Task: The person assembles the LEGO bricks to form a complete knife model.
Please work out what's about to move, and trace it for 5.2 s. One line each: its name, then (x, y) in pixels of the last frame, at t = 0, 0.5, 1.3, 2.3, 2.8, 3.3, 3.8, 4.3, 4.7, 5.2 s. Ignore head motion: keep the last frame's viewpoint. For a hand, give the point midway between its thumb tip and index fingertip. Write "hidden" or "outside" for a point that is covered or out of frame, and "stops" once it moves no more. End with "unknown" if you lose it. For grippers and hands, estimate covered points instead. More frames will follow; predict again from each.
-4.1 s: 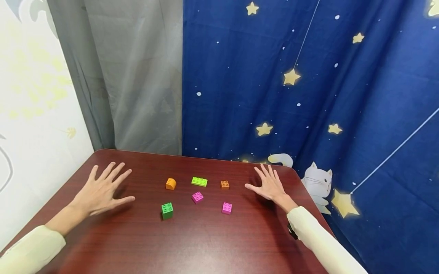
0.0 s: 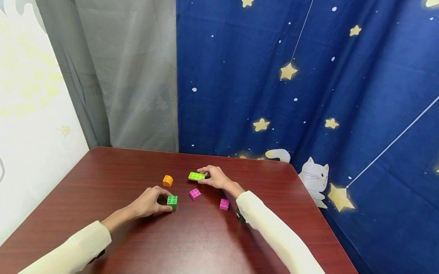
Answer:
long lime green brick: (196, 177) (194, 178) (185, 189) (177, 196) stops
right hand: (194, 177) (191, 180) (181, 191) (173, 198) stops

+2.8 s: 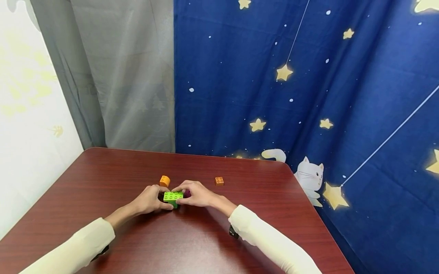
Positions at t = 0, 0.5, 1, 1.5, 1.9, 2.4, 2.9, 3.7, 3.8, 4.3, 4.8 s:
right hand: (170, 198) (168, 198) (167, 199) (168, 199) (168, 199) (168, 200) (168, 198) (195, 193) (200, 193) (211, 194) (214, 200)

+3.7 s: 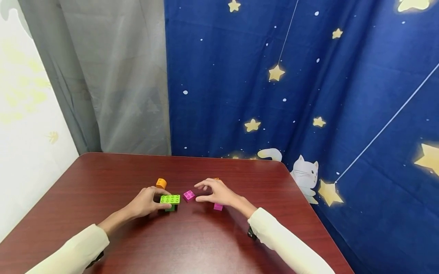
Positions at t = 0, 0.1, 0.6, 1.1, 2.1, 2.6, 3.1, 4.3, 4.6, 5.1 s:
pink square brick: (218, 206) (218, 206) (218, 206) (218, 206) (218, 203) (213, 196) (204, 189) (177, 191) (174, 193) (172, 194)
right hand: (192, 194) (196, 194) (207, 195) (210, 201) (212, 203) (206, 197) (196, 191) (170, 193) (167, 195) (166, 196)

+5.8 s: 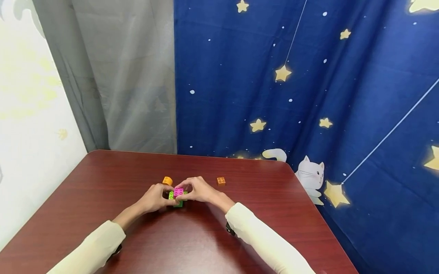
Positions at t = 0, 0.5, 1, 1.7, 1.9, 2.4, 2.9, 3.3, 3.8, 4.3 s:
pink square brick: (195, 195) (195, 195) (195, 195) (195, 195) (195, 195) (195, 194) (197, 188) (195, 185) (189, 184) (185, 186)
right hand: (171, 195) (172, 196) (172, 194) (195, 187) (195, 191) (189, 194) (190, 190) (188, 187) (182, 186) (177, 187)

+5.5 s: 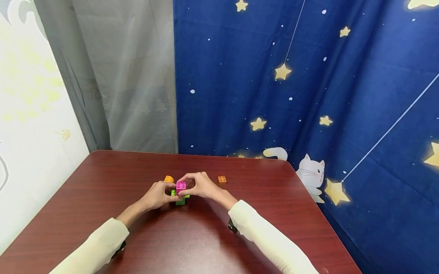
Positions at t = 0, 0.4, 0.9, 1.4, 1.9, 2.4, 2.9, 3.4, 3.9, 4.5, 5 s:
right hand: (174, 190) (174, 191) (174, 190) (174, 191) (174, 191) (177, 192) (196, 183) (213, 176) (216, 179) stops

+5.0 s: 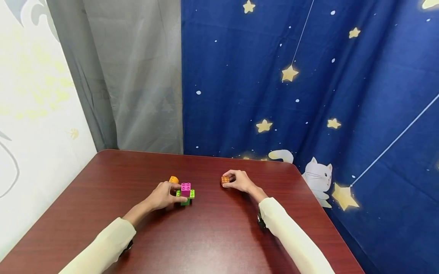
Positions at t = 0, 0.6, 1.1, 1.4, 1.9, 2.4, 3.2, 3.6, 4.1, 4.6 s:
flat orange square brick: (225, 180) (218, 176) (210, 177) (205, 177) (197, 180) (195, 178) (189, 180) stops
right hand: (219, 182) (211, 179) (203, 179) (198, 180) (189, 182) (188, 181) (181, 183) stops

